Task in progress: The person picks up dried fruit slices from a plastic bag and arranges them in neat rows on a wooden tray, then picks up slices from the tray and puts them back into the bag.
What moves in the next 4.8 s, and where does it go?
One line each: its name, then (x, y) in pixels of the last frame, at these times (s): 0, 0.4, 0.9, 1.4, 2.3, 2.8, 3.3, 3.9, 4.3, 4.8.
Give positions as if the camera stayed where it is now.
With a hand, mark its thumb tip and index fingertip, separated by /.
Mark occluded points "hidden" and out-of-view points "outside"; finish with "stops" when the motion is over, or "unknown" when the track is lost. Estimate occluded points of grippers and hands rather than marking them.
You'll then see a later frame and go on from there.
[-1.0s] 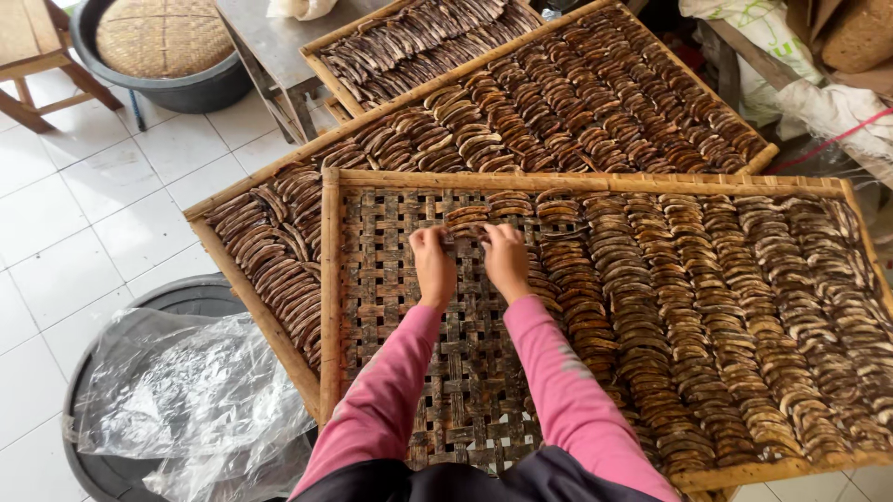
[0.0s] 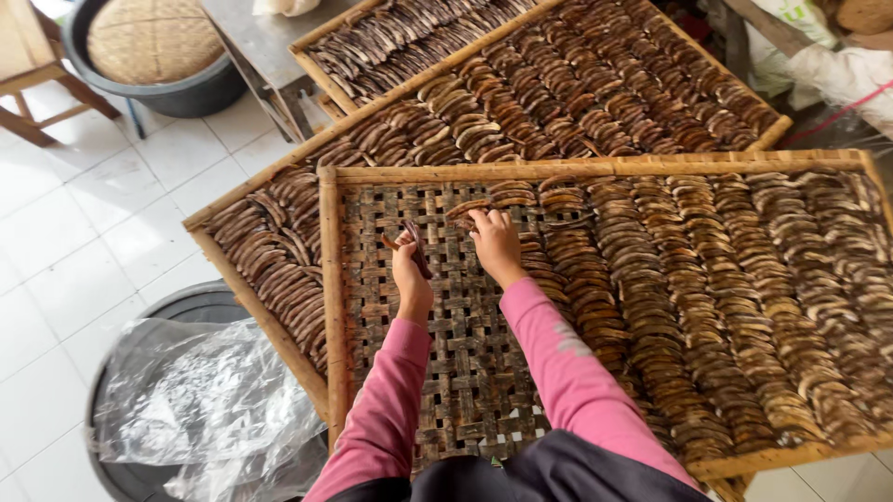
bunch of dried banana slices: (413, 248) (461, 212) (414, 252) outside outside hidden hidden hidden hidden hidden
few dried banana slices: (466, 211) (478, 240) (464, 266) outside outside hidden hidden hidden hidden hidden
left hand: (412, 241)/(415, 228) (458, 219)/(452, 207) (421, 254)/(418, 251) outside outside outside outside outside outside outside/(589, 495)
right hand: (474, 233)/(474, 217) (477, 256)/(469, 245) (455, 271)/(455, 266) outside outside outside outside outside outside outside

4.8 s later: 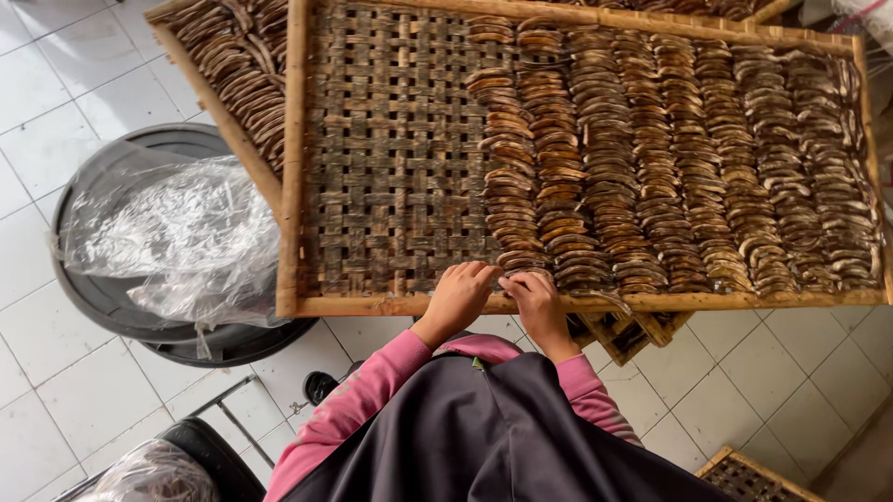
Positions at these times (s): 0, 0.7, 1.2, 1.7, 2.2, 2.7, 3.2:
small bunch of dried banana slices: (519, 272) (519, 272) (519, 257) (525, 251) (570, 275) (582, 273) (583, 265)
left hand: (488, 285)/(497, 268) (533, 281)/(540, 267) (496, 235)/(502, 226) (519, 244)/(514, 223) (513, 228)/(513, 197) (525, 261)/(539, 240) (526, 263)/(546, 230)
right hand: (512, 290)/(505, 283) (584, 297)/(587, 282) (541, 262)/(535, 249) (534, 264)/(528, 249) (575, 266)/(580, 264) (586, 274)/(588, 264) (588, 267)/(588, 256)

